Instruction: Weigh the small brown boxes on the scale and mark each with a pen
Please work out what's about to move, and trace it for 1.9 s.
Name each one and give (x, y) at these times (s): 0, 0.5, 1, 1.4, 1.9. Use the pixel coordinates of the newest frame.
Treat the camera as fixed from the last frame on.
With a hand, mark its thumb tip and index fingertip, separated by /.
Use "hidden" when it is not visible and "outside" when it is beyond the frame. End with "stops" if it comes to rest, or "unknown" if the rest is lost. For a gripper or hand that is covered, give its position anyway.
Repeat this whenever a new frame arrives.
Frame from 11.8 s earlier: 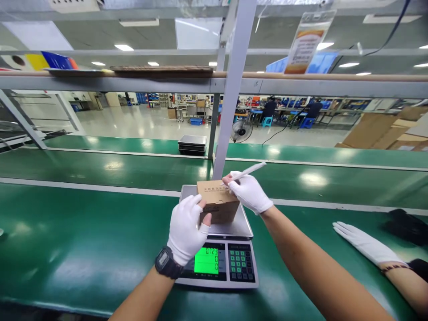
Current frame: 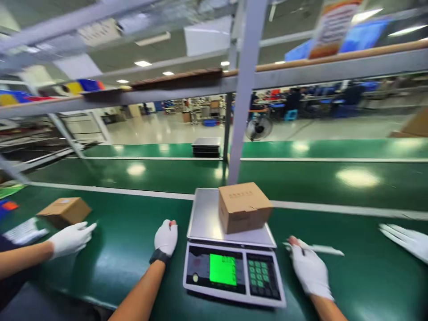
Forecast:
small brown cardboard box: (244, 208) (244, 208) (244, 208) (232, 210) (231, 210)
white marker pen: (316, 249) (326, 232) (306, 198) (246, 172) (246, 173)
left hand: (174, 221)/(174, 228) (185, 218)/(185, 220) (221, 229)/(212, 207) (223, 230)/(219, 213) (223, 229)/(219, 213)
right hand: (295, 241)/(292, 249) (294, 210)/(289, 206) (266, 190)/(260, 190) (231, 179)/(233, 191) (232, 179)/(233, 190)

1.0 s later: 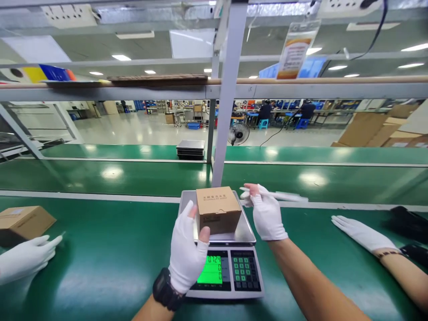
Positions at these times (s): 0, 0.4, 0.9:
white marker pen: (278, 196) (229, 174) (229, 175)
left hand: (207, 230)/(198, 209) (209, 230)/(205, 214) (209, 230)/(205, 214)
right hand: (247, 190)/(241, 191) (215, 181)/(218, 192) (216, 181)/(218, 191)

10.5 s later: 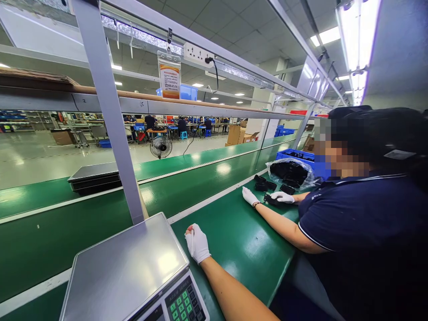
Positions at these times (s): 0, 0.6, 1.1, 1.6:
right hand: (189, 231)/(189, 232) (187, 226)/(190, 232) (182, 227)/(185, 231) (182, 225)/(184, 228)

